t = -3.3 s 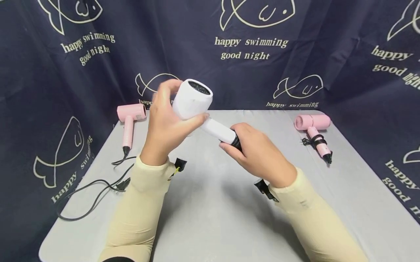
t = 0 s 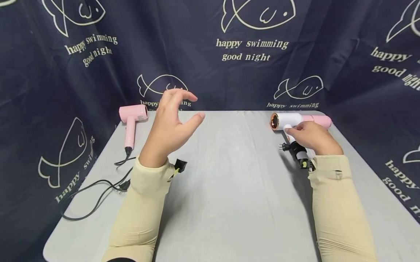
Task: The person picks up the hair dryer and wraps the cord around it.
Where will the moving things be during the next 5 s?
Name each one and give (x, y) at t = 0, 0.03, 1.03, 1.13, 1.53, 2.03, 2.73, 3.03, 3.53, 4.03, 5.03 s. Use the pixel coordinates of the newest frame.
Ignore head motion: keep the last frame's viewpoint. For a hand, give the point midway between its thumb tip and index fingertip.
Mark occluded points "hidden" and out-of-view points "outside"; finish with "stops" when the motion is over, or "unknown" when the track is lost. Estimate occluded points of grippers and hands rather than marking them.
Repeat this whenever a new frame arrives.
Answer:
pink hair dryer with black cord: (132, 119) (132, 119) (132, 119) (132, 119) (134, 119) (134, 118) (134, 118) (133, 120) (134, 120) (136, 123) (218, 87)
left hand: (203, 108) (203, 109) (159, 139) (145, 140) (138, 140) (134, 141) (135, 143) (135, 145) (136, 145) (143, 146) (226, 144)
right hand: (294, 133) (294, 133) (262, 157) (262, 160) (265, 166) (261, 173) (261, 174) (261, 174) (261, 174) (261, 174) (219, 127)

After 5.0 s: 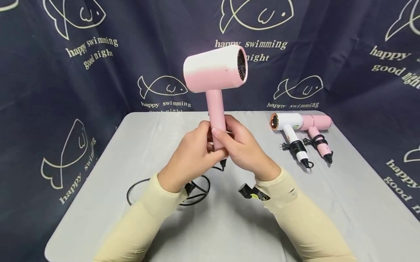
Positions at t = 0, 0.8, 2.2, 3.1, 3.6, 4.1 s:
pink hair dryer with black cord: (214, 87) (173, 129) (136, 113) (168, 118) (172, 128) (142, 103)
left hand: (225, 144) (172, 112) (132, 95) (165, 103) (171, 110) (139, 93)
right hand: (217, 127) (222, 149) (233, 128) (233, 167) (238, 138) (228, 138)

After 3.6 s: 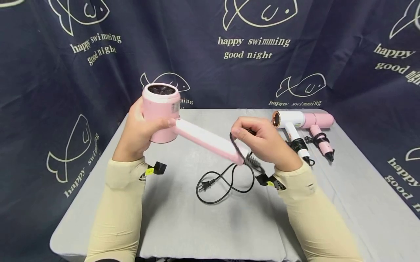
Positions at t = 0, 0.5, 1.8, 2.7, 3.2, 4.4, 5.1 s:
pink hair dryer with black cord: (174, 124) (146, 99) (155, 102) (166, 107) (168, 121) (162, 107) (162, 114)
left hand: (173, 107) (143, 90) (150, 87) (162, 92) (168, 106) (160, 93) (160, 98)
right hand: (239, 135) (229, 135) (216, 151) (223, 152) (241, 149) (217, 141) (230, 137)

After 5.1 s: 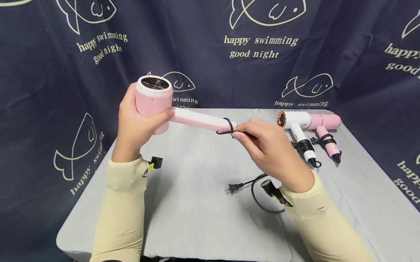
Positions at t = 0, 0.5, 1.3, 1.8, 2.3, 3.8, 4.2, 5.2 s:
pink hair dryer with black cord: (168, 113) (172, 125) (168, 106) (178, 110) (189, 121) (162, 102) (164, 99) (187, 122)
left hand: (167, 97) (173, 106) (165, 91) (175, 95) (189, 106) (156, 89) (158, 87) (188, 107)
right hand: (237, 137) (237, 137) (226, 141) (232, 145) (249, 138) (240, 145) (235, 152) (242, 124)

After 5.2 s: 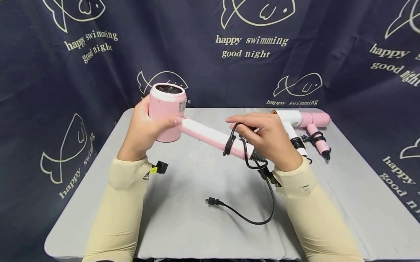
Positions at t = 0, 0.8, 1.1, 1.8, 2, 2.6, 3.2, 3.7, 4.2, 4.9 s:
pink hair dryer with black cord: (180, 124) (178, 117) (167, 108) (152, 106) (169, 117) (179, 128) (154, 100) (165, 106) (187, 121) (177, 113)
left hand: (180, 108) (177, 101) (163, 93) (148, 92) (167, 102) (178, 109) (147, 88) (163, 92) (186, 107) (173, 97)
right hand: (235, 124) (229, 132) (217, 142) (224, 144) (246, 123) (262, 108) (228, 143) (236, 155) (250, 125) unknown

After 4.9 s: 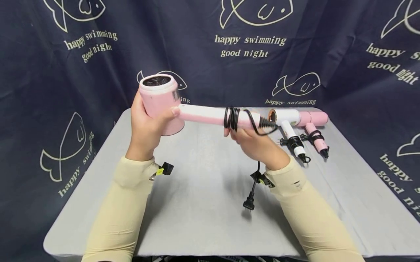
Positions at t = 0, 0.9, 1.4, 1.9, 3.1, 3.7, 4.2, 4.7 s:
pink hair dryer with black cord: (177, 111) (166, 105) (183, 121) (187, 123) (184, 117) (187, 123) (182, 112) (186, 121)
left hand: (172, 95) (164, 94) (184, 108) (188, 107) (183, 103) (185, 106) (179, 99) (186, 108)

